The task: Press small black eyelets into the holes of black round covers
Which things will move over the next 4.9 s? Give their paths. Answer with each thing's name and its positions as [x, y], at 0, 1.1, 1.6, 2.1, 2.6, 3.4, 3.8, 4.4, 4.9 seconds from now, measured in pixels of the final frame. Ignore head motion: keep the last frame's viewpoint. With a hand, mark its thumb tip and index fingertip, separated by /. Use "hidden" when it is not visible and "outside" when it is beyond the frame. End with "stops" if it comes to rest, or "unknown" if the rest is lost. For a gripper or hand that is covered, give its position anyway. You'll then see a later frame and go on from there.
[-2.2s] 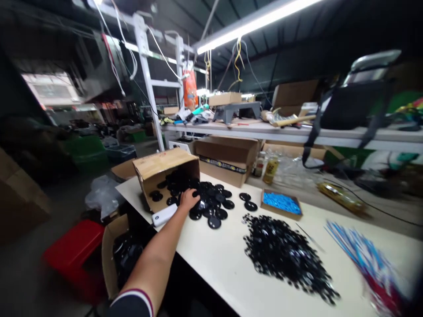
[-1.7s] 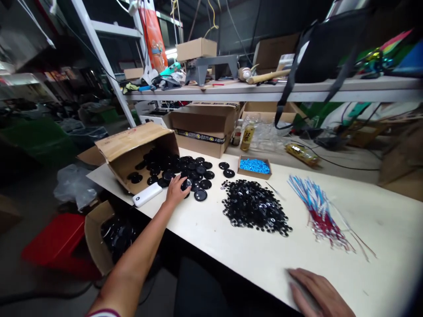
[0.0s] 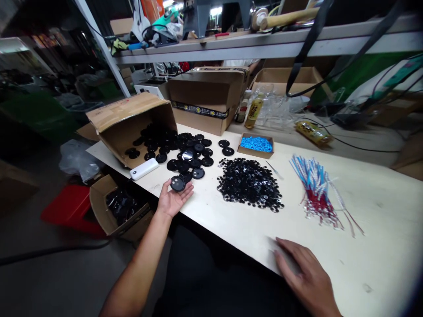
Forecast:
black round cover with holes: [178, 183] [221, 218] [237, 234] [243, 245] [241, 251] [237, 275] [227, 280] stops
left hand: [172, 180]/[185, 182] [218, 224]/[228, 210] [237, 249]/[238, 220] [242, 240]/[242, 235] [241, 248]/[244, 245] [238, 272]/[240, 270] [227, 277]/[228, 269] [222, 278]/[224, 272] [223, 278]/[227, 274]
right hand: [279, 255]/[279, 242] [235, 234]/[226, 234] [245, 234]/[242, 240] [252, 242]/[254, 249] [247, 238]/[246, 246] [258, 201]/[259, 190] [238, 193]/[237, 184] [251, 185]/[249, 184] [259, 188]/[256, 186]

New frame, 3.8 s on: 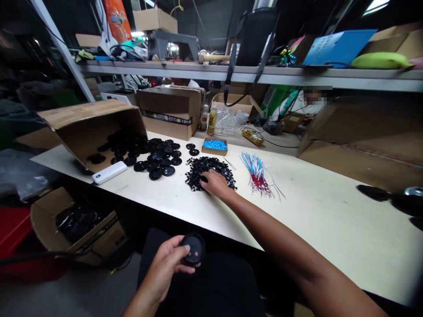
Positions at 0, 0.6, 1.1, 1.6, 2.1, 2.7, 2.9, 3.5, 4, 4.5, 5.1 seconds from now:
black round cover with holes: [192, 248] [187, 249] [190, 250] [188, 248] [186, 248] [186, 249] [186, 251] [189, 248] [195, 245] [198, 243] [197, 240]
small black eyelet: hidden hidden hidden hidden hidden [215, 174] [216, 173] [214, 174] [216, 206] [223, 208] [223, 206]
left hand: [191, 243]/[194, 242] [187, 245]/[190, 245] [188, 247]/[193, 246] [187, 245]/[191, 245] [185, 244]/[190, 244] [185, 245]/[188, 244] [186, 245]/[188, 244] [188, 244]/[190, 243] [194, 241]/[196, 241] [198, 239]/[199, 240] [196, 236]/[198, 238]
right hand: [202, 182]/[201, 176] [212, 174]/[210, 174] [217, 175]/[215, 175] [217, 176]/[212, 175] [213, 174]/[212, 170] [213, 173]/[215, 171] [214, 173]/[217, 170] [215, 175]/[217, 170] [219, 208]/[218, 204] [229, 210]/[223, 209] [225, 209]/[225, 206]

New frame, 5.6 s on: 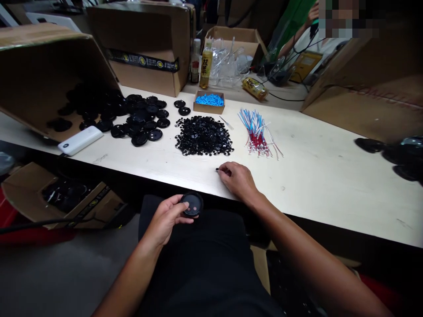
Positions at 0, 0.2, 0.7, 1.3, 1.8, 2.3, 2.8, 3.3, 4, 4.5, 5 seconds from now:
black round cover with holes: [192, 204] [191, 205] [192, 198] [203, 180] [205, 188] [193, 175] [191, 169] [195, 162] [190, 156] [188, 159] [187, 161]
small black eyelet: [217, 170] [217, 169] [212, 176] [213, 180] [211, 167] [216, 157] [203, 156] [202, 152] [193, 151] [212, 147] [215, 150]
left hand: [193, 202]/[193, 201] [195, 206]/[193, 200] [196, 198]/[193, 194] [204, 173]/[204, 177] [215, 187]/[212, 181] [196, 171]/[198, 170] [195, 161]/[197, 165] [197, 154]/[198, 159] [193, 150]/[193, 154] [188, 154]/[189, 157] [187, 158]/[186, 159]
right hand: [222, 173]/[218, 172] [219, 172]/[219, 173] [213, 178]/[214, 176] [216, 183]/[214, 179] [213, 169]/[213, 166] [219, 158]/[217, 157] [205, 155]/[205, 157] [205, 154]/[205, 152] [197, 153]/[195, 152] [213, 146]/[211, 146] [217, 150]/[215, 149]

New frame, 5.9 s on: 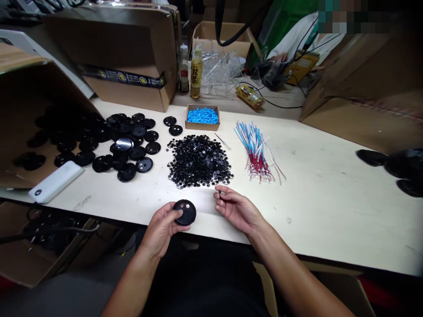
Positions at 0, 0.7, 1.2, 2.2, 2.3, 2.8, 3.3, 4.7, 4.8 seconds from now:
black round cover with holes: [184, 212] [186, 211] [189, 211] [195, 208] [194, 206] [195, 207] stops
small black eyelet: [218, 192] [217, 197] [220, 197] [199, 202] [198, 200] [197, 202] [198, 203] hidden hidden
left hand: [185, 209]/[184, 207] [187, 209]/[186, 205] [190, 210]/[189, 206] [194, 204]/[194, 203] [193, 202]/[192, 202] [195, 205]/[196, 203] [198, 205]/[200, 204] stops
right hand: [221, 197]/[217, 188] [217, 197]/[218, 193] [221, 198]/[223, 194] [202, 202]/[202, 198] [201, 202]/[200, 199] [201, 202]/[200, 199] [203, 205]/[199, 200] [197, 207]/[199, 200] [197, 207]/[199, 200]

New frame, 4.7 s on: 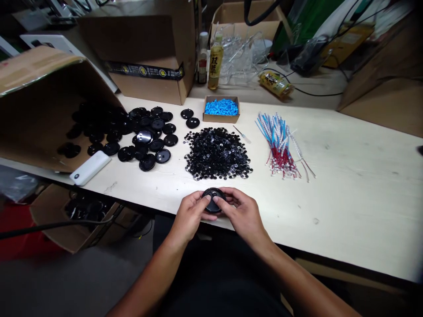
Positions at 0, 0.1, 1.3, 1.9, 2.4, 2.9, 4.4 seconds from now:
black round cover with holes: [213, 200] [213, 200] [216, 204] [217, 208] [216, 209] stops
left hand: [214, 195]/[217, 197] [214, 195]/[216, 197] [217, 198]/[219, 201] [219, 201]/[219, 206] [217, 202]/[218, 207] [216, 204]/[215, 210] [216, 205]/[216, 210]
right hand: [215, 198]/[217, 192] [215, 198]/[216, 192] [217, 196]/[219, 197] [215, 198]/[216, 199] [216, 199]/[216, 199] [216, 200]/[215, 201] [216, 202]/[214, 204]

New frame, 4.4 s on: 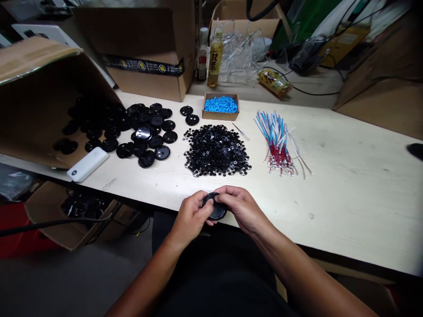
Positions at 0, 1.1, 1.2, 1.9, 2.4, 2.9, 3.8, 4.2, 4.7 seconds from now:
left hand: [216, 200]/[216, 205] [213, 201]/[212, 206] [213, 200]/[211, 205] [210, 197]/[210, 203] [211, 200]/[211, 205] [212, 200]/[211, 205] [212, 202]/[211, 207] [211, 204]/[210, 209] [208, 202]/[208, 208]
right hand: [216, 197]/[215, 199] [212, 198]/[211, 198] [211, 197]/[211, 198] [213, 199]/[213, 204] [212, 201]/[215, 205] [213, 199]/[213, 204] [211, 200]/[213, 204] [209, 199]/[212, 203] [207, 198]/[210, 204]

